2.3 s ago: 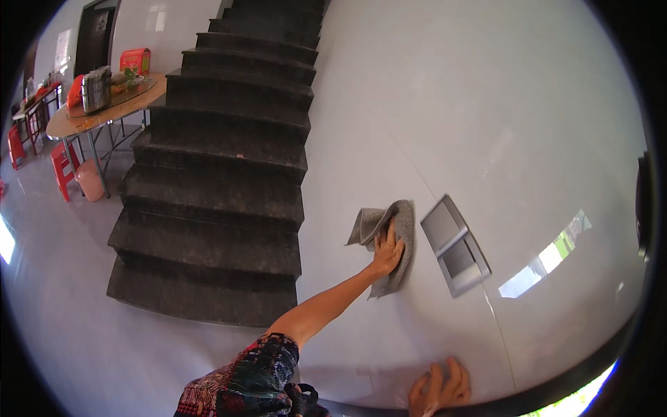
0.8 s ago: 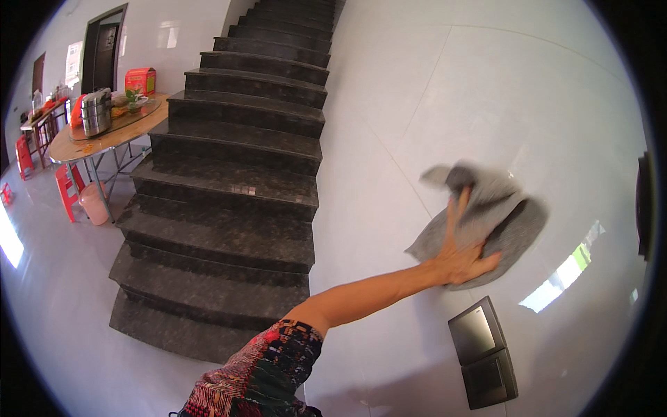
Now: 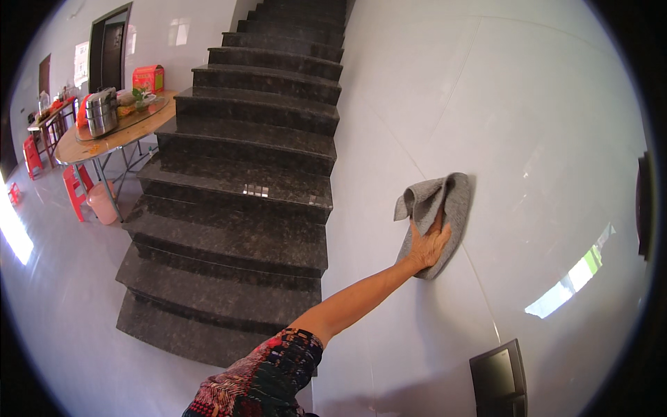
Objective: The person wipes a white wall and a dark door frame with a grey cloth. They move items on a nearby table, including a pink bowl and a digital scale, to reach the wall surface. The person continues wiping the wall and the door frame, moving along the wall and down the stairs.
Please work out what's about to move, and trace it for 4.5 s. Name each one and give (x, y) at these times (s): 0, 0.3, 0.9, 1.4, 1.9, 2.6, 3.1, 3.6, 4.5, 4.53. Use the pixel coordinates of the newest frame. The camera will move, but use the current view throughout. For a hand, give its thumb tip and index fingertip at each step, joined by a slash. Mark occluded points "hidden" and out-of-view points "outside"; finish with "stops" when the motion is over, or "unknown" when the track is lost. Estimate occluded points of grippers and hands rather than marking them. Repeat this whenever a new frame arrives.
grey cloth: (436, 221) (388, 225) (405, 342) (395, 403) (381, 320) (386, 304) (397, 277) (358, 299) (351, 292) (352, 286)
left hand: (446, 228)/(437, 200) (401, 224)/(389, 208) (415, 364)/(414, 333) (399, 412)/(393, 388) (392, 317)/(380, 299) (401, 314)/(388, 290) (409, 284)/(395, 257) (367, 301)/(364, 290) (363, 294)/(360, 282) (364, 284)/(359, 273)

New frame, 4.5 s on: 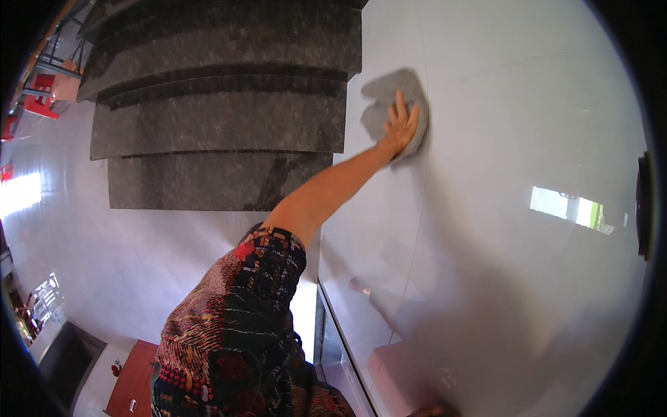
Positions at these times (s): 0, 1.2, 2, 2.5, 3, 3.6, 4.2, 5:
grey cloth: (397, 115) (420, 265) hidden (618, 300) hidden hidden hidden hidden
left hand: (417, 119)/(410, 97) (435, 287)/(433, 249) unknown
right hand: (435, 408)/(456, 416) (446, 401)/(451, 399) (445, 408)/(447, 402) (434, 393)/(438, 393) (445, 398)/(447, 395) (447, 404)/(457, 402) (453, 408)/(457, 404) (434, 384)/(449, 398)

